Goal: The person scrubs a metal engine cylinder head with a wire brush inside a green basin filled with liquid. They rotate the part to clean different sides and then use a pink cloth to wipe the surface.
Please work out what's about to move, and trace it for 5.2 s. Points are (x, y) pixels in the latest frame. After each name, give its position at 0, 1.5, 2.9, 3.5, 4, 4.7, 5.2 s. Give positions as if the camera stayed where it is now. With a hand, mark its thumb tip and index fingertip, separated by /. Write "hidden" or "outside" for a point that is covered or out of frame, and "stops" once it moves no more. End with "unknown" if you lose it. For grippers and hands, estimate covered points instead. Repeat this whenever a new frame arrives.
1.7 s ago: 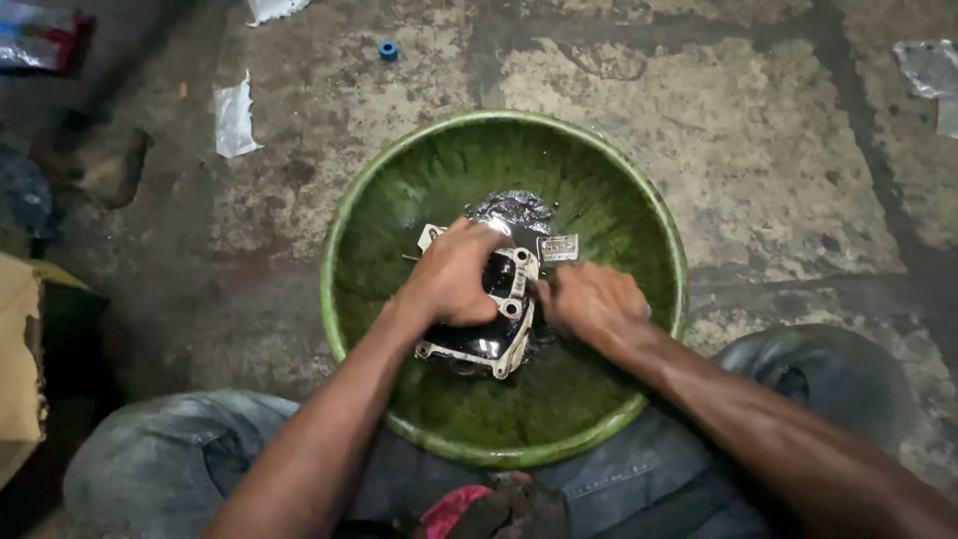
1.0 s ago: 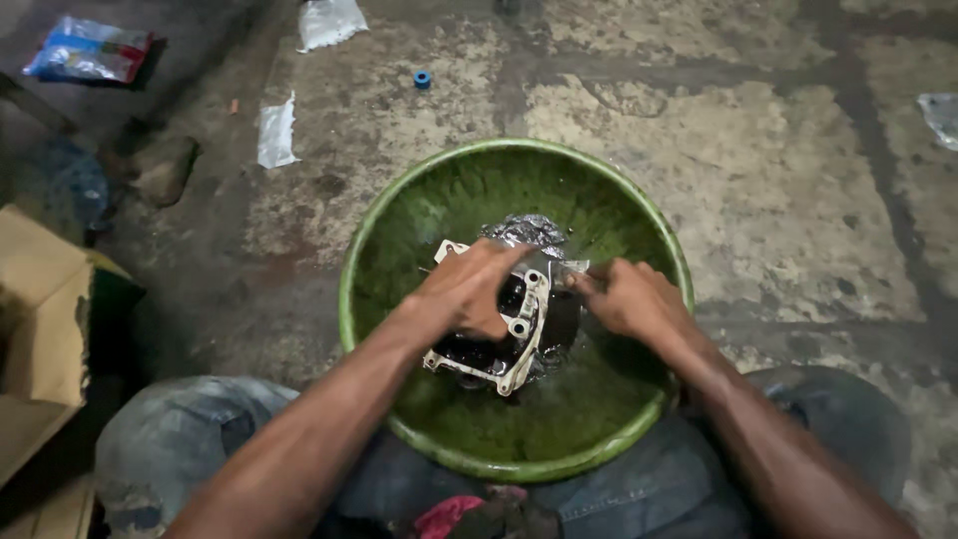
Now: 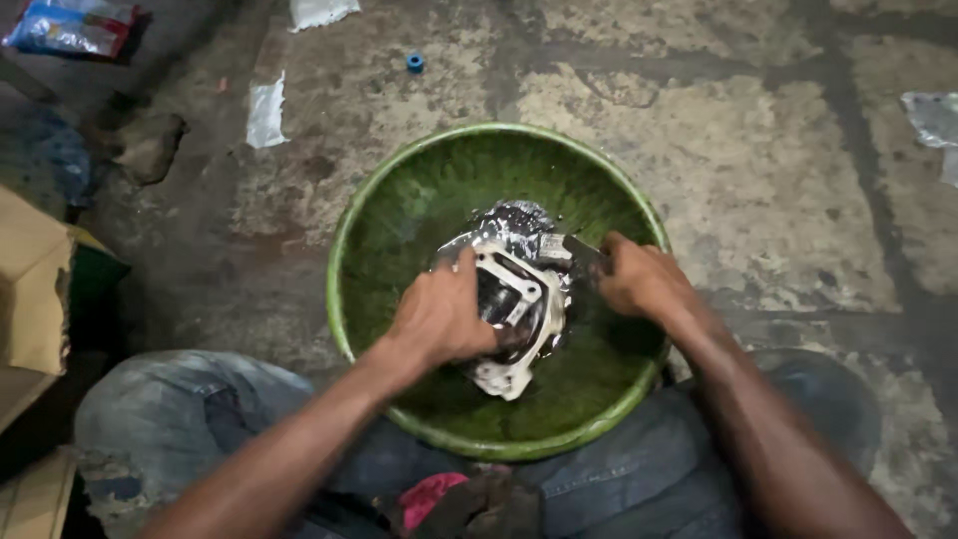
flat metal scraper blade: (584, 252) (555, 298) (548, 311) (546, 317) (552, 293) (546, 323) (546, 340)
left hand: (521, 335)/(458, 251) (481, 325)/(502, 266) (489, 317)/(504, 263) (497, 331)/(502, 264) (490, 323)/(505, 261) stops
right hand: (595, 268)/(608, 252) (572, 324)/(579, 324) (567, 328)/(576, 333) (567, 327)/(573, 329) (573, 304)/(582, 310) (570, 327)/(574, 329) (553, 346)/(579, 358)

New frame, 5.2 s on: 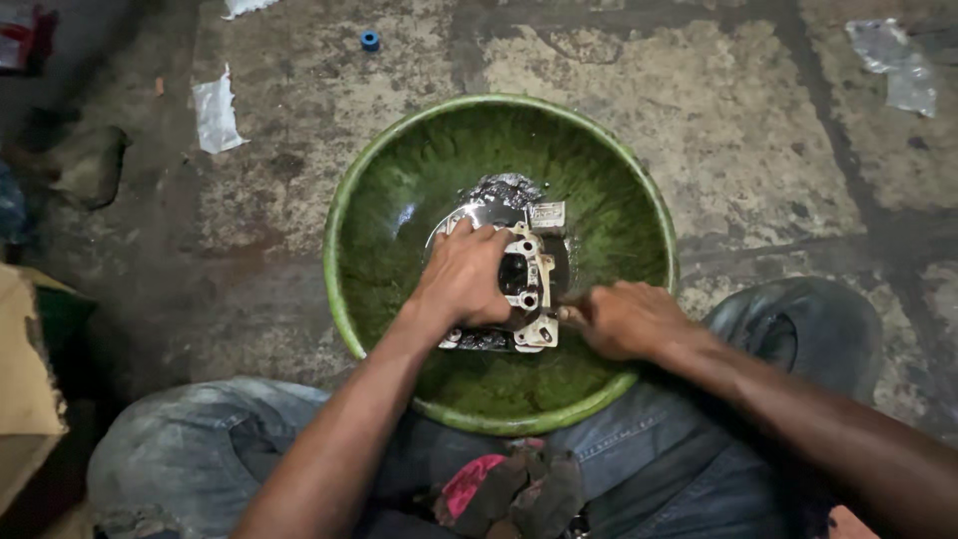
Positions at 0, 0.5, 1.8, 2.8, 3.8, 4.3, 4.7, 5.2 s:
flat metal scraper blade: (555, 311) (544, 286) (536, 272) (536, 293) (539, 257) (532, 254) (534, 261) (531, 250)
right hand: (565, 317)/(589, 323) (551, 301)/(578, 302) (541, 288)/(579, 288) (552, 296)/(583, 289) (546, 274)/(576, 268) (549, 270)/(576, 269) (553, 283)/(582, 274) (552, 261)/(570, 257)

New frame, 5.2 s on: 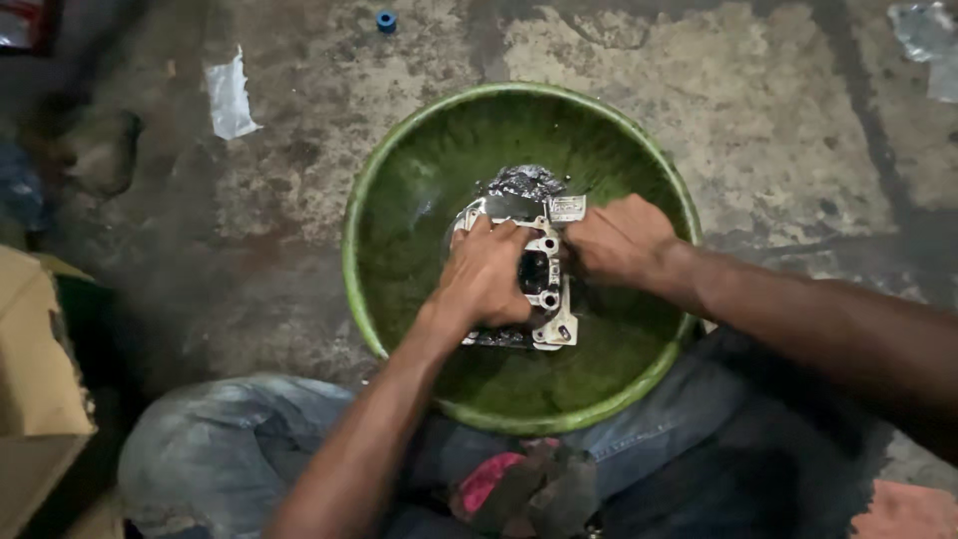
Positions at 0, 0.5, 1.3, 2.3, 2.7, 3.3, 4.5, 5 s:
small brush with metal ferrule: (566, 208) (566, 208) (566, 208) (565, 216) (587, 253) (568, 272) (569, 303) (565, 314)
flat metal scraper blade: (566, 249) (575, 244) (609, 274) (697, 256) stops
left hand: (529, 303)/(530, 236) (534, 314)/(529, 239) (509, 300)/(523, 245) (528, 303)/(533, 238) (512, 298)/(524, 236) (518, 292)/(529, 233) (533, 299)/(528, 236) (531, 300)/(531, 239)
right hand: (575, 254)/(593, 251) (587, 269)/(602, 257) (568, 283)/(611, 280) (579, 231)/(562, 180) (595, 260)/(604, 261) (571, 288)/(569, 268) (601, 315)/(580, 296) (600, 318)/(574, 305)

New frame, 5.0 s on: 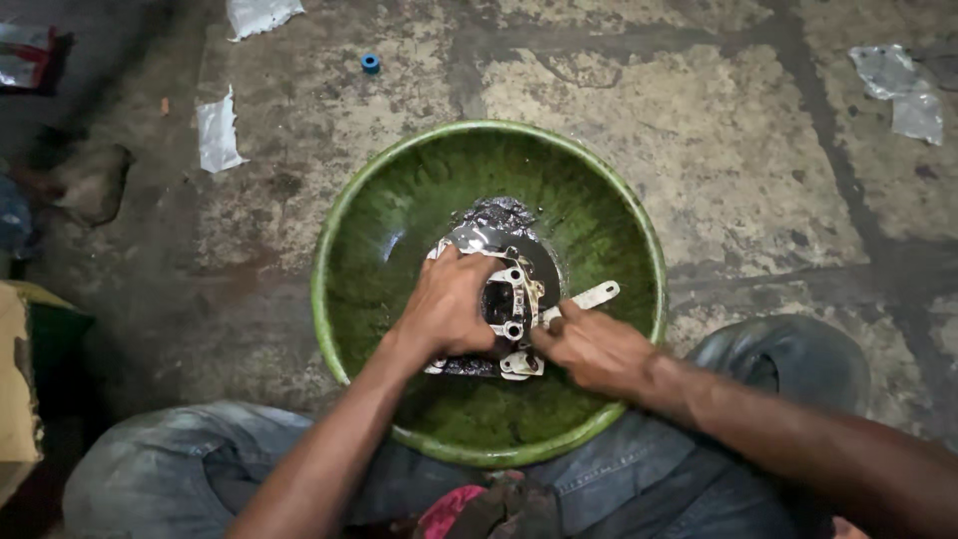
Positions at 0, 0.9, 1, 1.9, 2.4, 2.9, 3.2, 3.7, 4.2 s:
small brush with metal ferrule: (533, 344) (545, 308) (541, 338) (542, 261) (544, 259) (536, 254) (534, 260) (534, 256) (533, 249)
right hand: (570, 348)/(545, 334) (578, 321)/(563, 309) (579, 337)/(556, 324) (541, 262)/(551, 269) (539, 251)/(561, 265) (538, 260)/(557, 271) (538, 265)/(552, 268) (546, 262)/(553, 270) (535, 257)/(559, 263)

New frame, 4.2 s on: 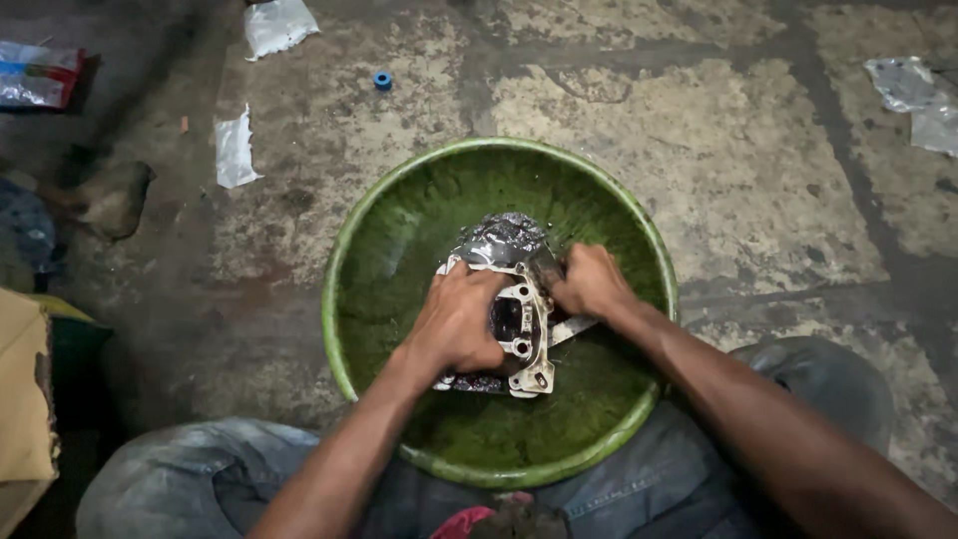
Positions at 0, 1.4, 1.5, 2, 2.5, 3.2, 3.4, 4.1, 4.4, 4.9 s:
metal engine cylinder head: (494, 329) (494, 328) (494, 334) (494, 332) (491, 337) (488, 306) (488, 311) stops
small brush with metal ferrule: (545, 268) (521, 261) (535, 250) (531, 261) (541, 251) (533, 238) (539, 257) (533, 258) (548, 275) (550, 258)
left hand: (502, 350)/(511, 283) (492, 348)/(506, 287) (493, 350)/(508, 286) (499, 346)/(516, 277) (499, 354)/(516, 282) (496, 317)/(493, 233) (495, 321)/(488, 240) (492, 307)/(491, 249) (493, 312)/(493, 240) (490, 316)/(481, 232)
right hand: (547, 276)/(571, 282) (525, 263)/(527, 258) (530, 250)/(536, 249) (535, 260)/(539, 254) (540, 254)/(544, 242) (536, 240)/(537, 234) (540, 252)/(551, 257) (535, 265)/(541, 265) (551, 280)/(559, 281) (548, 263)/(571, 263)

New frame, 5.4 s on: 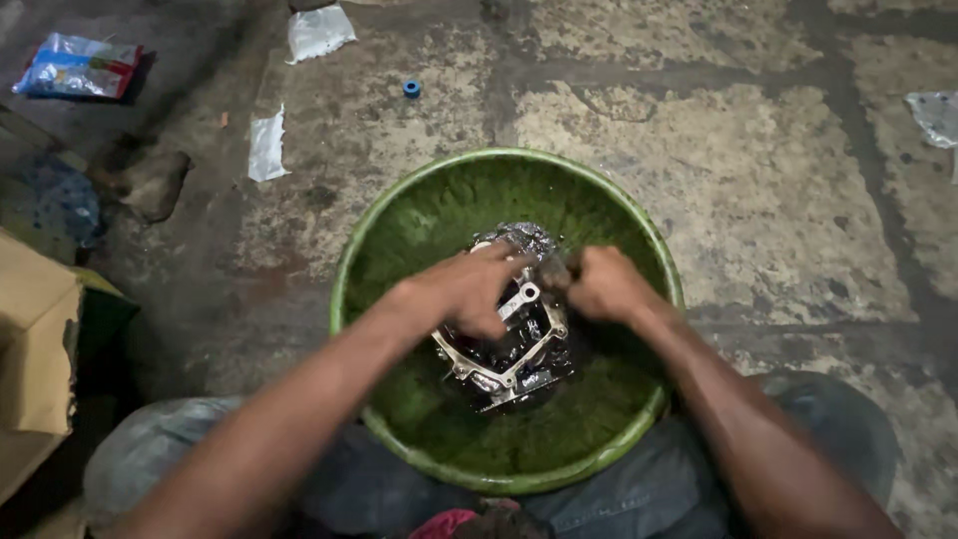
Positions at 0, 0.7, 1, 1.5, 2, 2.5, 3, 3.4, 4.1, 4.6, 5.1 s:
metal engine cylinder head: (500, 320) (483, 314) (482, 320) (482, 317) (483, 317) (482, 316) (481, 317) (480, 314) (486, 313) (493, 315) (484, 321)
small brush with metal ferrule: (554, 274) (560, 299) (558, 292) (553, 298) (551, 295) (572, 285) (561, 298) (562, 302) (568, 272) (556, 273) (550, 264)
left hand: (493, 335)/(533, 261) (498, 328)/(499, 237) (492, 328)/(498, 240) (491, 324)/(498, 238) (485, 316)/(500, 236) (488, 320)/(501, 238) (486, 316)/(501, 238) (489, 322)/(500, 238) (489, 323)/(485, 241) (489, 311)/(513, 273) (479, 321)/(514, 259)
right hand: (558, 283)/(570, 279) (558, 302)/(574, 306) (555, 289)/(574, 300) (550, 303)/(560, 305) (550, 291)/(560, 299) (582, 299)/(596, 303) (570, 304)/(585, 306) (577, 311)/(588, 310) (574, 279)/(583, 280) (555, 274)/(572, 282) (551, 265)/(567, 275)

